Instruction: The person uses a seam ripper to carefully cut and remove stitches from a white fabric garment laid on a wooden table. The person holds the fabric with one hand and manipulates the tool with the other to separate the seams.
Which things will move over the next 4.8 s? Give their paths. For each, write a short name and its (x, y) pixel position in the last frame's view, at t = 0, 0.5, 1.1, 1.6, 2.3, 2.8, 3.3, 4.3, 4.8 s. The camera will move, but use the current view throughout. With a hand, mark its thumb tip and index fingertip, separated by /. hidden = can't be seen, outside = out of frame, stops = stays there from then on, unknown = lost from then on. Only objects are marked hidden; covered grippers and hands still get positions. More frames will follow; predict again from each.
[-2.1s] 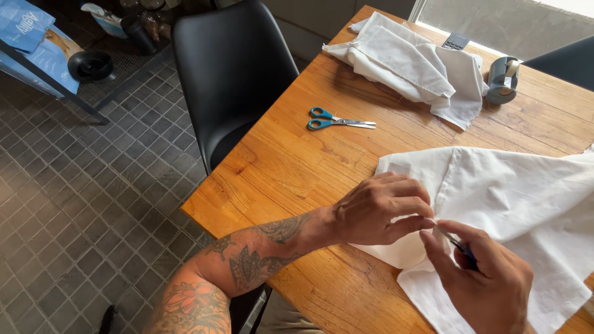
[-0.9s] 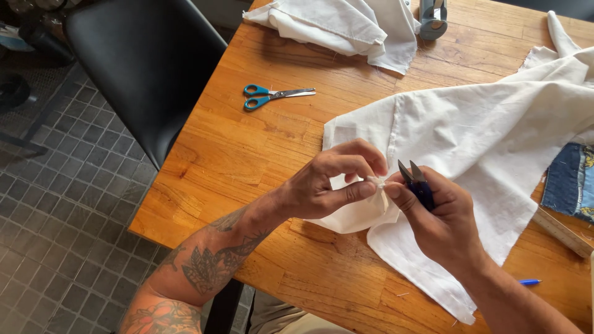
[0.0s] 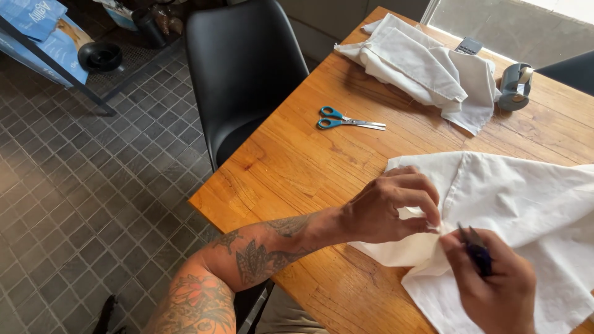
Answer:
large white fabric garment: (501, 213) (508, 212) (528, 224) (526, 223) (512, 219) stops
dark blue thread snips (seam ripper): (474, 248) (476, 245) (483, 245) (487, 250) (488, 239) (484, 242) (463, 256) (459, 246) (472, 231)
left hand: (443, 229)/(436, 226) (439, 220)/(430, 222) (434, 223)/(420, 231) (447, 245)/(417, 231) (434, 230)/(423, 231) (437, 226)/(424, 229) (438, 224)/(428, 225) (438, 225)/(430, 223) (440, 225)/(435, 224)
right hand: (445, 243)/(452, 245) (442, 241)/(446, 233) (447, 241)/(450, 250) (451, 239)/(463, 259) (460, 233)/(462, 237) (456, 232)/(462, 233) (442, 237)/(447, 236) (433, 235)/(441, 240) (441, 229)/(443, 238)

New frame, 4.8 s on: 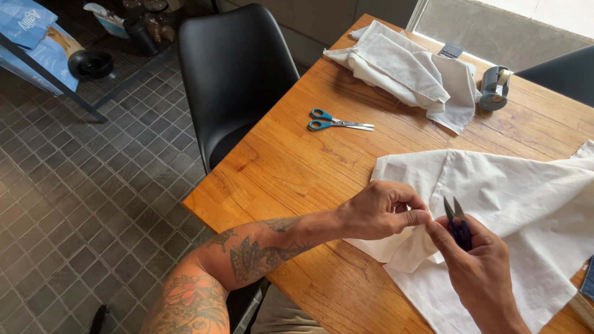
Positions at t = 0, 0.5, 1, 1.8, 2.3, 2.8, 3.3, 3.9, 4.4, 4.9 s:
large white fabric garment: (494, 210) (493, 209) (504, 218) (497, 209) (497, 209) (510, 217) stops
dark blue thread snips (seam ripper): (459, 225) (457, 226) (456, 222) (460, 221) (458, 249) (443, 249) (435, 246) (431, 242) (430, 240) (457, 223)
left hand: (428, 219)/(424, 219) (429, 227)/(421, 226) (422, 220)/(419, 223) (425, 212)/(417, 212) (422, 212)/(420, 211) (425, 213)/(414, 212) (423, 215)/(411, 214) stops
right hand: (430, 223)/(432, 232) (434, 232)/(436, 237) (434, 229)/(432, 227) (477, 231)/(445, 233) (463, 232)/(435, 246) (447, 230)/(426, 254) (438, 229)/(422, 256) (434, 230)/(421, 256) (433, 231)/(424, 260) (445, 227)/(440, 234)

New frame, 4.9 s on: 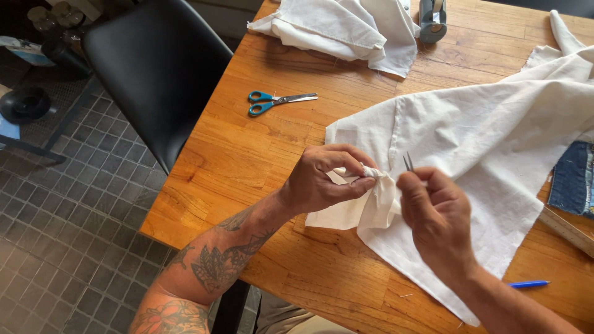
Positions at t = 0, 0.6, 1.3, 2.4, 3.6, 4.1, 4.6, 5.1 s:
large white fabric garment: (457, 158) (439, 150) (441, 149) (455, 156) (457, 157) (457, 158) (457, 159) (452, 157)
dark blue thread snips (seam ripper): (411, 173) (419, 187) (412, 194) (423, 179) (399, 199) (398, 195) (387, 181) (401, 176)
left hand: (374, 182)/(364, 182) (373, 178)/(363, 181) (379, 171)/(380, 176) (374, 175)/(376, 181) (373, 170)/(371, 167) (375, 172)/(371, 170) (372, 171)/(369, 170) (370, 165)/(368, 164)
right hand: (400, 181)/(397, 188) (399, 181)/(409, 177) (394, 188)/(403, 179) (394, 181)/(396, 183) (400, 182)/(390, 214) (399, 180)/(388, 211) (393, 180)/(395, 212) (405, 178)/(396, 204)

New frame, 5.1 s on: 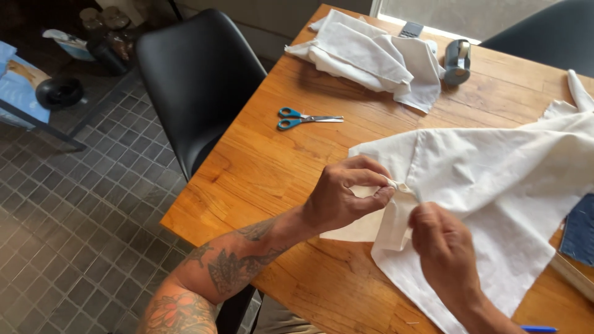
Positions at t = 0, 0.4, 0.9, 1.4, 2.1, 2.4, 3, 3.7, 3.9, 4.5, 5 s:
large white fabric garment: (473, 190) (470, 186) (467, 185) (465, 184) (470, 192) (470, 190) (463, 184) (474, 192) stops
dark blue thread snips (seam ripper): (420, 203) (427, 203) (435, 198) (437, 211) (427, 215) (431, 213) (428, 209) (424, 210) (427, 210) (423, 218) (419, 224)
left hand: (393, 188)/(391, 187) (398, 193)/(393, 191) (396, 197)/(390, 199) (397, 209)/(387, 216) (395, 194)/(392, 202) (395, 199)/(394, 203) (398, 203)/(389, 206) (400, 195)/(399, 196) (398, 196)/(395, 202) (396, 194)/(398, 198) (388, 178)/(384, 186)
right hand: (424, 205)/(412, 229) (410, 199)/(408, 200) (417, 196)/(413, 204) (417, 204)/(419, 205) (410, 208)/(414, 213) (411, 207)/(412, 213) (408, 208)/(410, 210) (406, 208)/(412, 211) (412, 208)/(413, 214) (428, 215)/(417, 231) (387, 224)/(405, 214)

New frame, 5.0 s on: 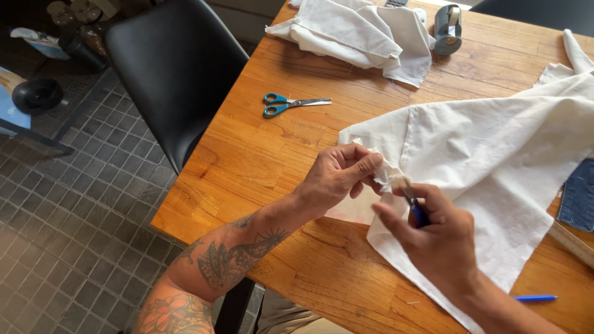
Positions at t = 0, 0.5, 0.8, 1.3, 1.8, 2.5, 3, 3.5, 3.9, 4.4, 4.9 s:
large white fabric garment: (469, 167) (458, 161) (460, 161) (471, 165) (475, 174) (472, 167) stops
dark blue thread snips (seam ripper): (415, 205) (424, 191) (428, 189) (445, 184) (439, 183) (399, 199) stops
left hand: (380, 160)/(377, 169) (395, 192)/(392, 175) (392, 186)/(391, 173) (386, 175)/(378, 180) (388, 199)/(378, 203) (379, 194)/(374, 192) (382, 193)/(379, 195) (384, 194)/(376, 195) (383, 195)/(373, 196) (381, 194)/(372, 196) (379, 196)/(360, 203)
right hand: (382, 208)/(400, 195) (401, 189)/(405, 191) (406, 187)/(409, 187) (420, 176)/(420, 178) (409, 180)/(410, 182) (400, 205)/(403, 229) (392, 210)/(405, 229) (396, 207)/(407, 230) (396, 207)/(407, 227) (399, 204)/(413, 230) (396, 205)/(411, 229)

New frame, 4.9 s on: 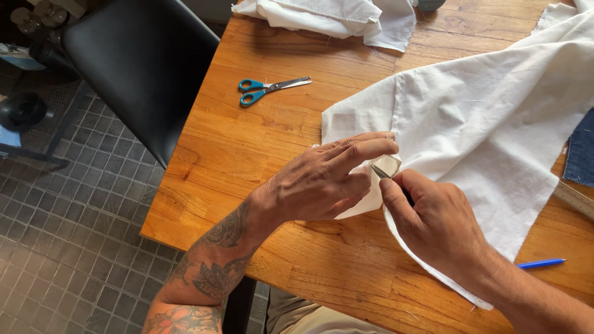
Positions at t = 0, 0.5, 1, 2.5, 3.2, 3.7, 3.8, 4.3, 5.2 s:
large white fabric garment: (462, 135) (461, 135) (462, 136) (463, 136) (471, 115) (491, 90) (455, 117) (435, 137) (428, 154)
dark blue thread snips (seam ripper): (391, 182) (392, 181) (391, 183) (420, 173) (491, 111) (572, 111) (499, 181) (445, 230) (451, 227)
left hand: (367, 179)/(348, 188) (365, 177)/(354, 185) (362, 179)/(354, 187) (358, 178)/(347, 184) (361, 151)/(348, 127) (331, 112)/(316, 128) (320, 192)/(331, 198) (377, 256)/(366, 244) (391, 292)/(373, 282)
right hand: (387, 184)/(406, 207) (390, 184)/(405, 204) (388, 185)/(409, 210) (372, 192)/(418, 186) (465, 105)/(464, 125) (534, 97)/(521, 119) (484, 183)/(470, 203) (420, 232)/(407, 243) (430, 218)/(420, 223)

